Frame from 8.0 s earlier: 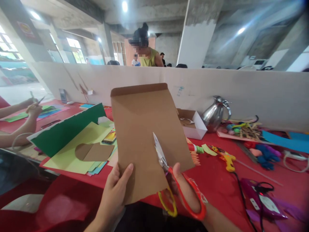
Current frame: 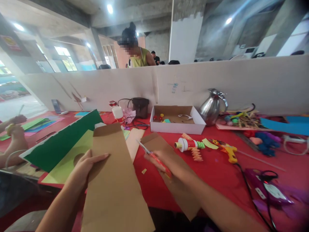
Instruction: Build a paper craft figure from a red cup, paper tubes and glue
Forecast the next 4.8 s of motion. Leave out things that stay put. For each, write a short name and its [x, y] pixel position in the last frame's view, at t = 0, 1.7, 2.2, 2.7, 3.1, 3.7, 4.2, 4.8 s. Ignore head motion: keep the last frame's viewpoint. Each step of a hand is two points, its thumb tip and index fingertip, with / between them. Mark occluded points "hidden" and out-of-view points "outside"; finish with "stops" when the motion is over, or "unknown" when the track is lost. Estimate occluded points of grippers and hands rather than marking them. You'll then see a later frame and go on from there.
red and yellow scissors: [154, 158] [199, 120] hidden hidden hidden hidden hidden hidden
brown cardboard strip with white backing: [113, 180] hidden hidden [154, 169] [156, 159] [153, 158] [154, 164] [154, 159]
brown cardboard offcut: [175, 180] [176, 186] [177, 113] [187, 118] stops
right hand: [146, 157]/[151, 163] [188, 206]/[188, 170] [204, 119]/[201, 113] [209, 101]/[210, 98] [204, 179]/[181, 171] [171, 189]/[164, 183] [179, 200]/[167, 190] [177, 203]/[169, 195]

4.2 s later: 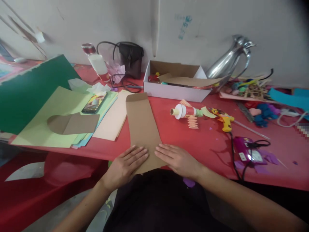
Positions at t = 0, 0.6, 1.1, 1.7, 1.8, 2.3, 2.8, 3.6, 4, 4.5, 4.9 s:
brown cardboard strip with white backing: [144, 130] [144, 126] [143, 126] [146, 125] [146, 126] [147, 125] [146, 123] [145, 119] [144, 119] [144, 118] [149, 116]
left hand: [139, 167]/[149, 156] [141, 170]/[149, 161] [143, 171]/[153, 162] [140, 170]/[152, 164] [142, 171]/[152, 166] [144, 153]/[145, 156] [148, 142]/[146, 146] [139, 140]/[143, 140] [139, 138]/[140, 144] [137, 138]/[140, 141] [149, 150]/[147, 141]
right hand: [166, 161]/[156, 153] [164, 164]/[157, 158] [161, 166]/[155, 161] [160, 166]/[153, 164] [163, 168]/[155, 164] [158, 151]/[156, 153] [159, 150]/[153, 142] [156, 140]/[152, 139] [156, 139]/[152, 141] [159, 141]/[164, 133] [152, 146]/[155, 145]

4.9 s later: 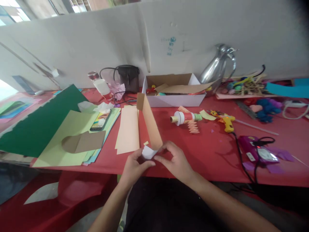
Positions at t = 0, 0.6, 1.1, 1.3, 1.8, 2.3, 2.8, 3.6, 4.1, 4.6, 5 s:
left hand: [154, 160]/[151, 151] [142, 156]/[151, 155] [148, 155]/[147, 154] [146, 156]/[147, 153] [151, 149]/[150, 149] [147, 148]/[148, 144] [147, 150]/[146, 147] [145, 151]/[144, 147] [143, 154]/[146, 155] [148, 154]/[149, 151] [149, 153]/[148, 149]
right hand: [156, 155]/[159, 154] [160, 149]/[157, 153] [166, 150]/[162, 149] [163, 154]/[159, 151] [162, 148]/[160, 147] [161, 147]/[159, 146] [160, 149]/[159, 148] [162, 151]/[160, 150] [163, 154]/[160, 157] [162, 151]/[159, 150] [163, 147]/[162, 152]

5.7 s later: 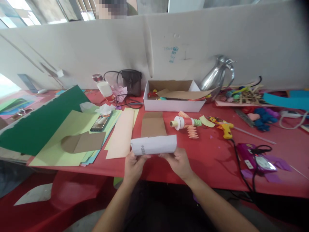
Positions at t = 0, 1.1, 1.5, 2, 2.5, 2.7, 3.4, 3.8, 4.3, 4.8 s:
left hand: [149, 154]/[149, 152] [151, 154]/[150, 147] [147, 154]/[148, 149] [151, 161]/[153, 143] [156, 162]/[156, 149] [158, 163]/[157, 152] [152, 147]/[152, 152] [153, 146]/[152, 152] [161, 160]/[152, 154] [155, 160]/[148, 154]
right hand: [160, 154]/[158, 154] [163, 153]/[161, 150] [164, 152]/[162, 160] [161, 155]/[157, 157] [164, 159]/[171, 141] [164, 156]/[164, 148] [164, 152]/[162, 152] [163, 151]/[163, 151] [164, 149]/[165, 143] [151, 162]/[155, 150]

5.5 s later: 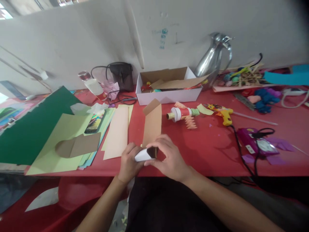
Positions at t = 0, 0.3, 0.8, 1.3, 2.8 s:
brown cardboard strip with white backing: [152, 132] [153, 131] [153, 130] [154, 129] [155, 126]
left hand: [151, 157]/[144, 154] [150, 154]/[146, 151] [148, 150]/[143, 152] [150, 152]/[142, 155] [149, 147]/[143, 153]
right hand: [144, 160]/[147, 149] [145, 158]/[148, 148] [145, 154]/[145, 146] stops

